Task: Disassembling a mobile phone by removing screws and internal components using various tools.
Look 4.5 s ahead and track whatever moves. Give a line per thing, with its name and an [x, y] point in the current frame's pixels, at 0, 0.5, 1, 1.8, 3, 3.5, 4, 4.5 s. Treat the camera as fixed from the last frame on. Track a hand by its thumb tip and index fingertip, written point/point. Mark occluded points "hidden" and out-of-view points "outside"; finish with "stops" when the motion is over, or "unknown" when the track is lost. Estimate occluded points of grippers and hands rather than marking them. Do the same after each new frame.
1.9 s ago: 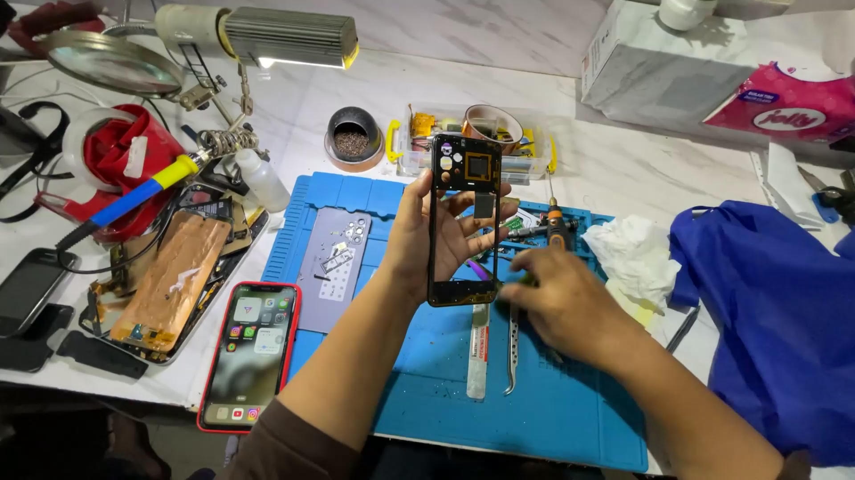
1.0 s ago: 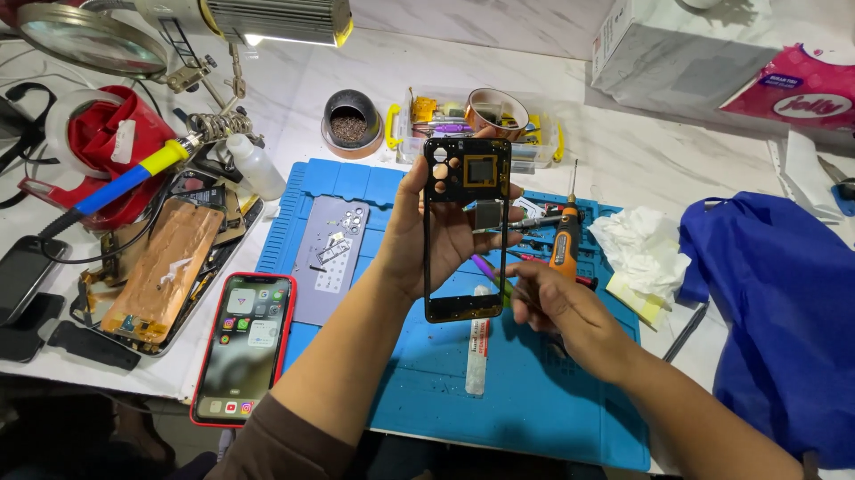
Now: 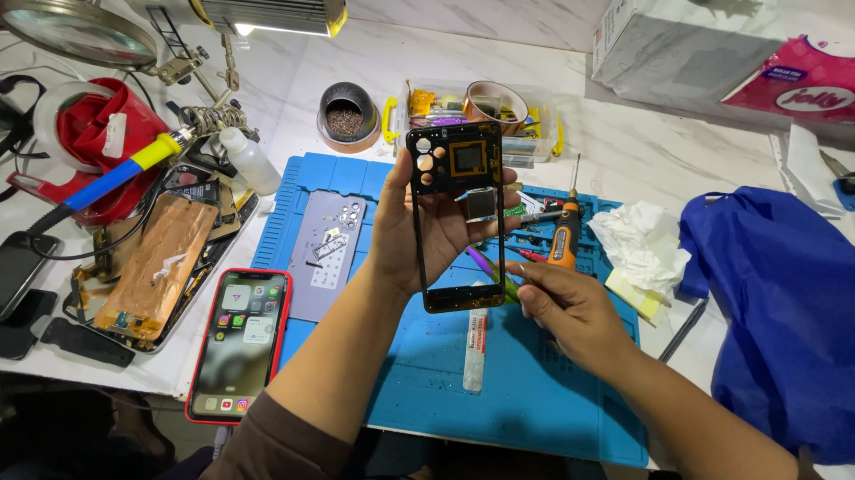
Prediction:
black phone midframe: [458, 217] [459, 219] [467, 223] [518, 275] [527, 285] [515, 273] stops
curved metal tweezers: [529, 284] [527, 287] [533, 287] [597, 251] [606, 246] [594, 249] [594, 251] [596, 259]
left hand: [403, 153]/[474, 146] [402, 155]/[473, 150] [414, 159]/[486, 157] [498, 205]/[558, 224] [512, 216]/[574, 230] [491, 196]/[562, 208] [493, 205]/[562, 217] [498, 207]/[569, 215]
right hand: [527, 288]/[506, 263] [522, 298]/[501, 271] [527, 292]/[508, 272] [589, 251]/[603, 194] [605, 239]/[618, 187] [582, 253]/[580, 204] [581, 256]/[580, 209] [588, 258]/[586, 213]

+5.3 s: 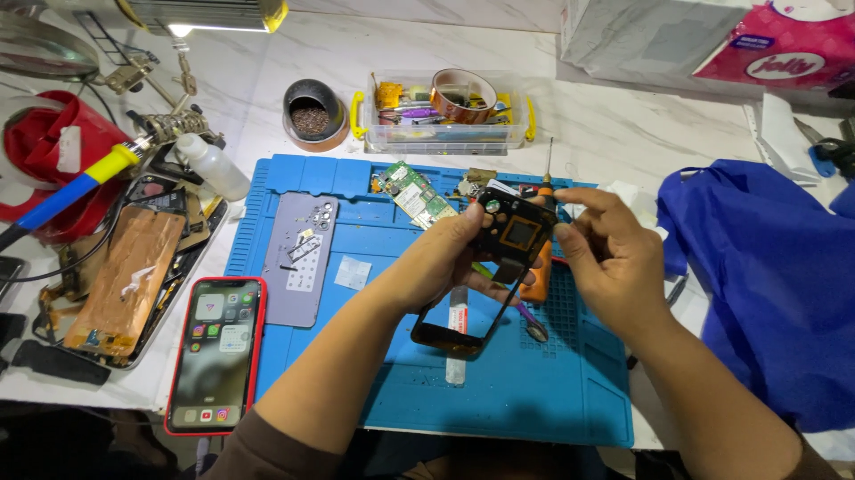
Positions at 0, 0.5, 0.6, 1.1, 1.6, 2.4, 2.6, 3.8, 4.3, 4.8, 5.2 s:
black phone midframe: [484, 273] [470, 253] [459, 239] [472, 252] [476, 256] [489, 270] [480, 261] [492, 266] [506, 289] [510, 300] [507, 296]
curved metal tweezers: [568, 223] [523, 267] [514, 276] [467, 321] [481, 310] [510, 305] [496, 330] [510, 310] [543, 278] [577, 239] [570, 245]
left hand: [480, 207]/[537, 232] [447, 182]/[515, 194] [426, 169]/[486, 148] [444, 182]/[500, 158] [457, 187]/[508, 161] [474, 201]/[531, 179] [464, 192]/[513, 170] [470, 195]/[535, 181] [500, 214]/[565, 209] [521, 233]/[567, 244] [513, 228]/[569, 226]
right hand: [561, 225]/[560, 196] [555, 235]/[565, 203] [543, 245]/[547, 233] [463, 323]/[458, 317] [471, 313]/[470, 309] [484, 306]/[480, 307] [468, 335]/[464, 335] [476, 315]/[476, 316] [518, 278]/[521, 276] [561, 241]/[563, 238] [555, 245]/[558, 246]

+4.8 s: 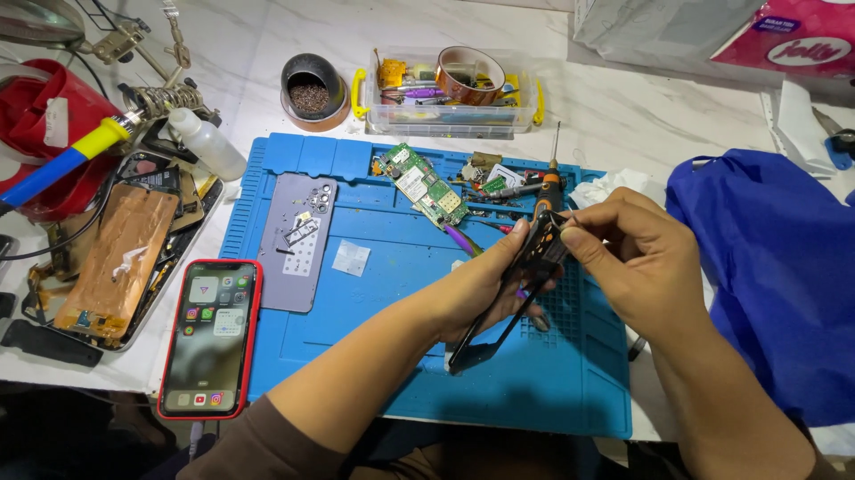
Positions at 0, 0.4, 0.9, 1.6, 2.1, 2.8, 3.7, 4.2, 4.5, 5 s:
black phone midframe: [510, 291] [507, 287] [498, 255] [483, 243] [463, 228] [460, 224] [449, 217] [452, 221] [457, 221] [432, 204]
curved metal tweezers: [583, 229] [575, 235] [543, 275] [495, 290] hidden hidden [482, 305] [487, 302] [475, 321] [461, 344]
left hand: [524, 221]/[571, 233] [516, 217]/[574, 215] [462, 177]/[545, 168] [452, 172]/[513, 152] [427, 165]/[479, 135] [413, 157]/[470, 126] [387, 146]/[476, 148] [390, 148]/[486, 152] [398, 151]/[487, 150] [367, 138]/[457, 131]
right hand: [566, 231]/[568, 227] [559, 235]/[562, 236] [518, 276]/[530, 254] [494, 302]/[474, 291] [478, 310]/[458, 298] [473, 314]/[451, 295] [489, 326]/[476, 296] [492, 317]/[487, 297] [478, 326]/[466, 319] [463, 346]/[456, 344]

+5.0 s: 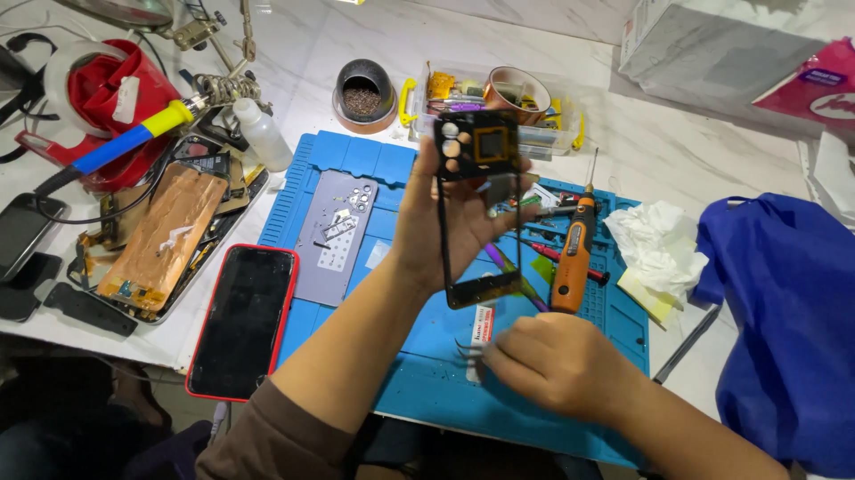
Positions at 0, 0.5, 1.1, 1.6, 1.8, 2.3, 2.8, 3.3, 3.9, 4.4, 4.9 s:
black phone midframe: [480, 211] [458, 195] [445, 176] [451, 186] [452, 189] [452, 204] stops
curved metal tweezers: [486, 351] [501, 309] stops
orange and black rotary tool: [576, 248] [572, 235] [548, 244] [568, 253] [556, 257] [536, 270] [542, 264] [527, 279] [524, 289] [524, 291] [521, 297]
left hand: [427, 142]/[511, 143] [419, 140]/[449, 134] [417, 118]/[457, 112] [435, 129]/[486, 126] [438, 126]/[503, 130] [447, 149]/[510, 113] [453, 157]/[514, 118] [454, 152]/[511, 119] stops
right hand: [494, 352]/[487, 349] [564, 277]/[588, 217] [556, 287]/[539, 234] [555, 313]/[547, 214] [541, 333]/[543, 230] [530, 293]/[537, 262] [532, 285]/[543, 260] [527, 301]/[532, 272] [524, 313]/[528, 281] [524, 314]/[532, 286] [521, 318]/[529, 296]

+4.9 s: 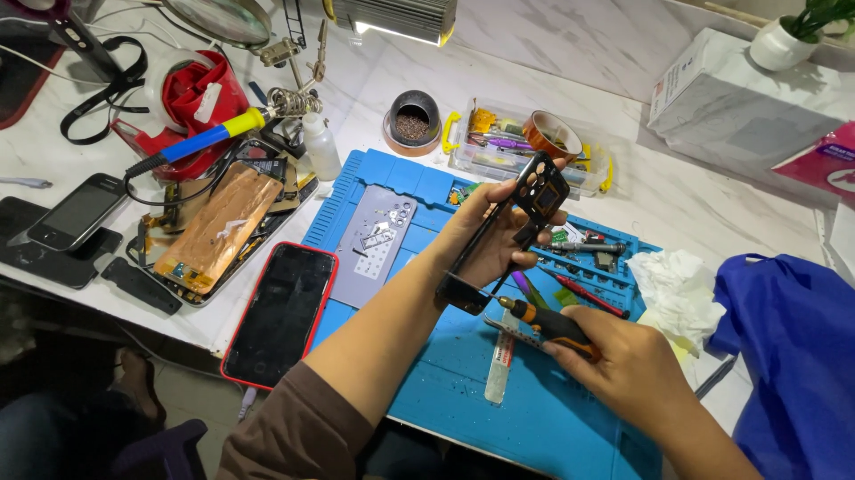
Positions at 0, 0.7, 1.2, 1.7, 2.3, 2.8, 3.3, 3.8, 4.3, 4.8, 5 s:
black phone midframe: [501, 235] [517, 244] [523, 252] [520, 232] [505, 227] stops
orange and black rotary tool: [556, 327] [593, 299] [627, 282] [654, 283] [626, 304] [627, 306] [620, 313] [620, 316] [621, 323] [623, 319] [618, 326]
left hand: [516, 187]/[558, 164] [515, 173]/[584, 196] [535, 197]/[587, 210] [506, 176]/[572, 171] [487, 161]/[541, 134] [489, 164]/[563, 170] stops
right hand: [551, 348]/[560, 328] [586, 323]/[599, 297] [616, 303]/[632, 287] [638, 303]/[650, 290] [616, 331]/[624, 307] [617, 331]/[620, 311] [610, 339]/[617, 319] [611, 342]/[616, 325] [614, 349]/[613, 328] [616, 345]/[614, 322] [612, 351]/[609, 327]

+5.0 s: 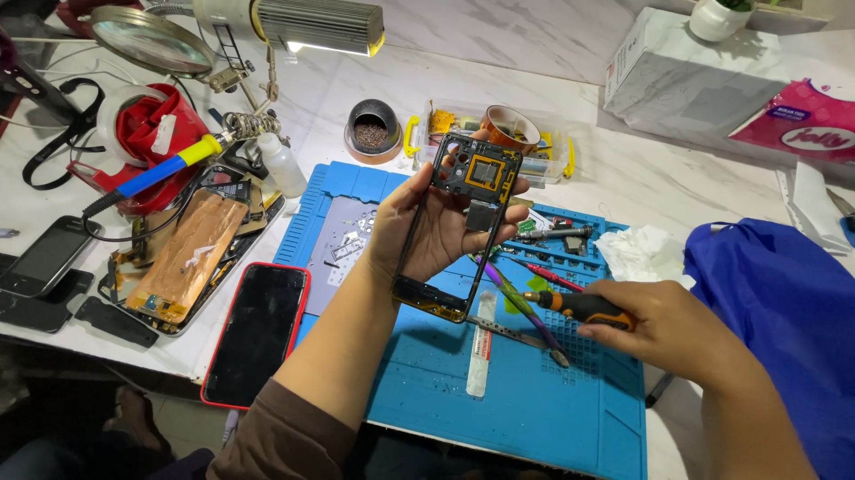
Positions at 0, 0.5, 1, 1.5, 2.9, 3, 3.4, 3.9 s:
black phone midframe: [457, 228] [455, 227] [458, 231] [465, 234] [467, 231] [467, 230] [433, 206] [367, 233]
orange and black rotary tool: [588, 308] [586, 316] [588, 313] [614, 276] [607, 285] [600, 295] [599, 267] [600, 264]
left hand: [430, 162]/[507, 164] [428, 163]/[499, 152] [432, 167]/[501, 152] [443, 169]/[515, 171] [444, 170]/[512, 172] [448, 171]/[510, 168] [403, 144]/[451, 135] [355, 188]/[361, 157]
right hand: [584, 333]/[581, 310] [579, 341]/[578, 320] [582, 339]/[583, 321] [605, 302]/[612, 285] [601, 310]/[612, 301] [594, 320]/[594, 300] [593, 314]/[583, 268] [581, 335]/[579, 250]

